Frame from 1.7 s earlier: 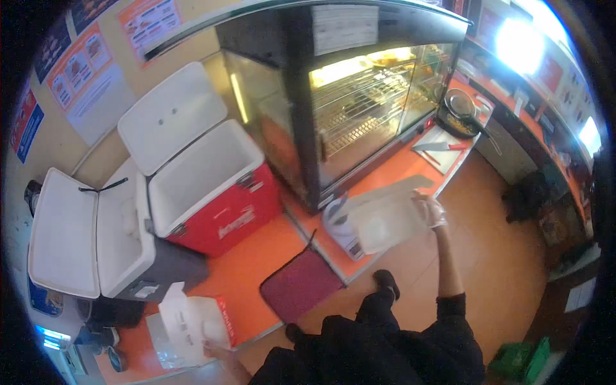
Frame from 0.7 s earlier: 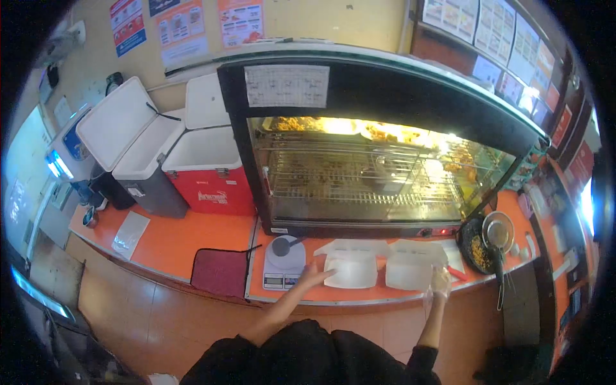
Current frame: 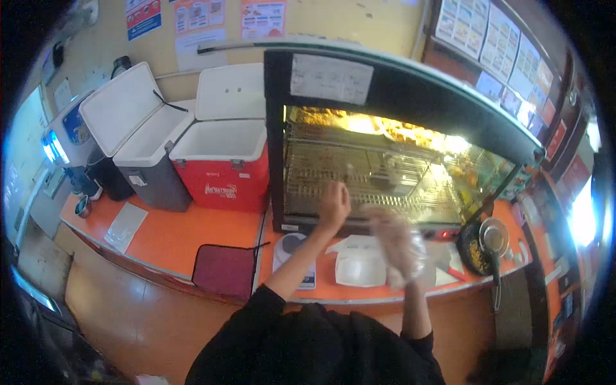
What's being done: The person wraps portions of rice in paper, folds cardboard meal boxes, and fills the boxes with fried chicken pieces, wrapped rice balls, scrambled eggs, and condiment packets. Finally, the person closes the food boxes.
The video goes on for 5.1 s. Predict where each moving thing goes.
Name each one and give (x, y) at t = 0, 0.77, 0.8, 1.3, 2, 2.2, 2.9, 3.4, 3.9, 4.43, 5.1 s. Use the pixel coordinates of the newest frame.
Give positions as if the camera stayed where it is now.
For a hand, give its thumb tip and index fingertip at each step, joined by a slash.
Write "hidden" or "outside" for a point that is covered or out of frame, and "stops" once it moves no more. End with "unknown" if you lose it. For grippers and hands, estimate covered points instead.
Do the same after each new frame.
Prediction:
sliding glass door of the food warmer: (390, 181) (417, 182) stops
large fried chicken piece: hidden (329, 130) (331, 133) (335, 180) (356, 204) hidden hidden hidden hidden hidden hidden
left hand: (346, 190)/(343, 188) (330, 278)/(329, 275) (332, 278)/(331, 276) (347, 271)/(346, 261) (332, 269)/(328, 262) (392, 278)/(385, 278) (516, 320)/(512, 321) (513, 309)/(509, 309) (499, 320)/(494, 323) (476, 355)/(471, 359) outside
right hand: (381, 224)/(373, 211) (303, 139)/(306, 133) (304, 140)/(307, 134) (339, 186)/(348, 168) (380, 216)/(385, 198) (452, 272)/(450, 271) (509, 336)/(509, 336) (488, 365)/(484, 368) (530, 290)/(529, 292) (537, 257)/(534, 259) (456, 294)/(447, 295)

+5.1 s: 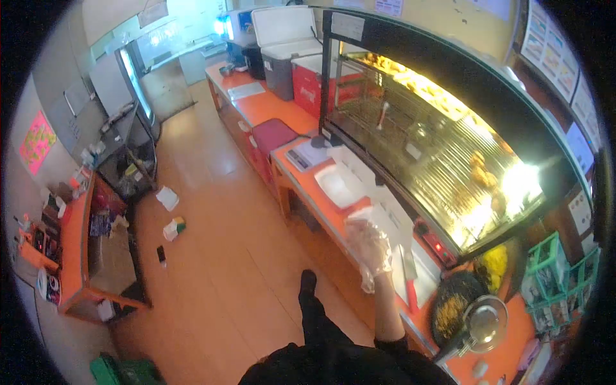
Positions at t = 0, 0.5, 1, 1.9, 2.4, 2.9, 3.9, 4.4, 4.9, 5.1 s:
red and white meal box with rice: (340, 183) (340, 183) (340, 183) (340, 183) (340, 187) (338, 186) (515, 374) (530, 372) hidden hidden
red and white meal box with rice: (373, 219) (373, 219) (373, 219) (373, 219) (373, 219) (373, 225) hidden outside (514, 366) (513, 343)
large fried chicken piece: hidden (367, 97) (344, 110) (350, 202) (346, 201) (346, 201) (472, 334) (497, 355) hidden hidden
left hand: (267, 342)/(266, 346) (235, 252)/(235, 259) (229, 213)/(227, 218) (282, 209)/(287, 212) (336, 174)/(335, 173) (322, 169)/(318, 165) (493, 315)/(484, 320) (514, 335)/(509, 336) (501, 323)/(497, 323) (496, 351)/(492, 351)
right hand: (353, 227)/(349, 227) (359, 86)/(369, 83) (327, 95)/(341, 102) (341, 182)/(346, 189) (376, 290)/(380, 292) (389, 238)/(395, 239) unknown

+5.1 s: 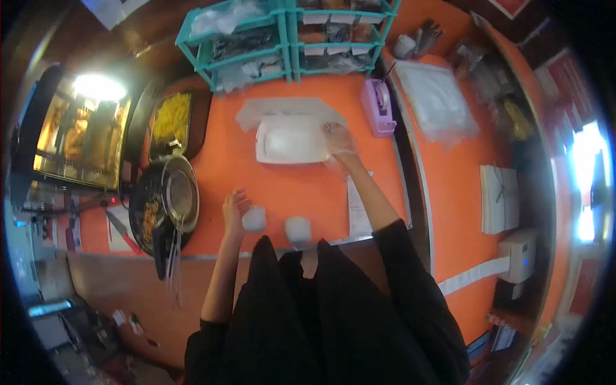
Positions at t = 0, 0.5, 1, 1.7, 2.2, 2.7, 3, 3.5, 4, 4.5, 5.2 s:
yellow, orange and green meal box: hidden hidden hidden hidden outside outside outside outside outside hidden (86, 384)
left hand: (234, 193)/(243, 192) (258, 294)/(263, 289) (200, 375)/(200, 370) (137, 377)/(140, 376) outside outside outside outside stops
right hand: (323, 133)/(324, 127) (309, 166)/(309, 160) outside/(131, 369) (108, 377)/(109, 376) (96, 366)/(98, 365) (87, 369)/(88, 368) outside outside outside unknown

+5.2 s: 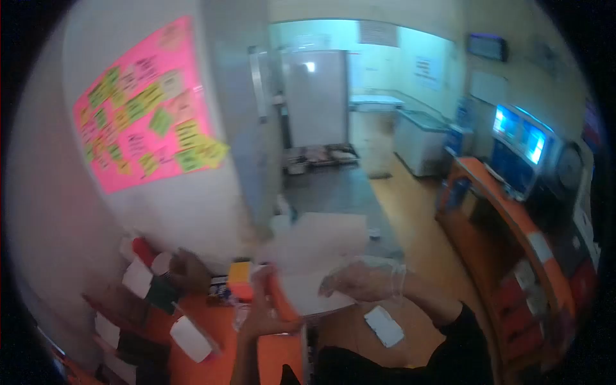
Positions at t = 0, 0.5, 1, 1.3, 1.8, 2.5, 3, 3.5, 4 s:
left hand: (302, 322)/(274, 272) outside/(540, 365) unknown
right hand: (341, 299)/(330, 294) (533, 373)/(534, 366) unknown

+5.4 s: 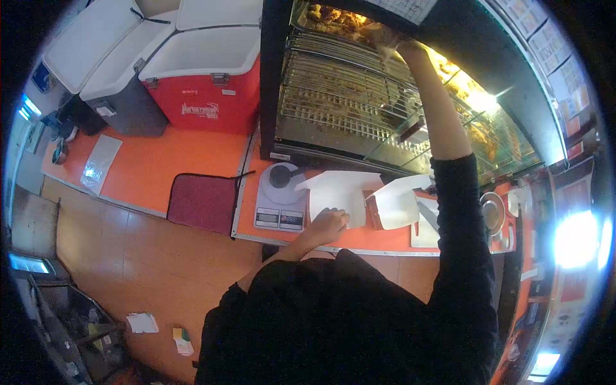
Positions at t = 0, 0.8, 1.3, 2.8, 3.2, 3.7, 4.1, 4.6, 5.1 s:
handful of fried chicken bits: (373, 34) (378, 39) (384, 43) (344, 207) (343, 211) (348, 203) (349, 208) stops
left hand: (345, 225)/(343, 222) (344, 227)/(342, 224) (341, 227)/(338, 224) (323, 220)/(322, 211) (324, 218)/(325, 209) (317, 215)/(320, 210) (317, 213)/(320, 208) (312, 215)/(315, 210) (320, 214)/(321, 210)
right hand: (374, 19)/(380, 11) (380, 28)/(379, 24) (375, 56)/(378, 41) (342, 214)/(349, 200) (353, 210)/(353, 197) (338, 213)/(338, 207) (388, 140)/(392, 121) (363, 14)/outside (359, 27)/(361, 13)

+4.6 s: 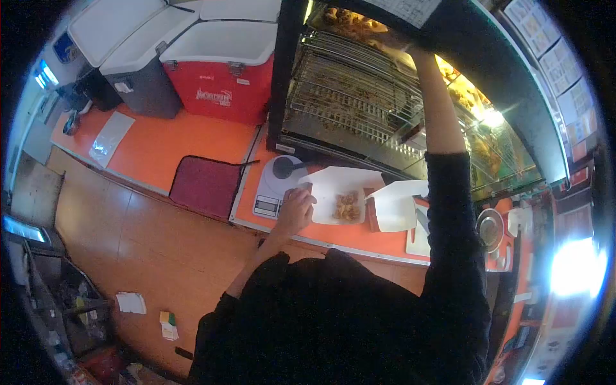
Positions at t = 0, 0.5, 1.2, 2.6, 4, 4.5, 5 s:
handful of fried chicken bits: (373, 37) (378, 40) (377, 38) (402, 209) (399, 212) (399, 212) hidden
left hand: (310, 206)/(313, 202) (317, 207)/(319, 204) (318, 207)/(321, 205) (370, 235)/(375, 223) (343, 260)/(348, 258) (312, 255)/(315, 257) (316, 247)/(319, 250)
right hand: (374, 19)/(378, 6) (370, 31)/(373, 19) (367, 32)/(367, 24) (397, 206)/(403, 200) (427, 224)/(423, 224) (412, 209)/(403, 207) (399, 108)/(401, 98)

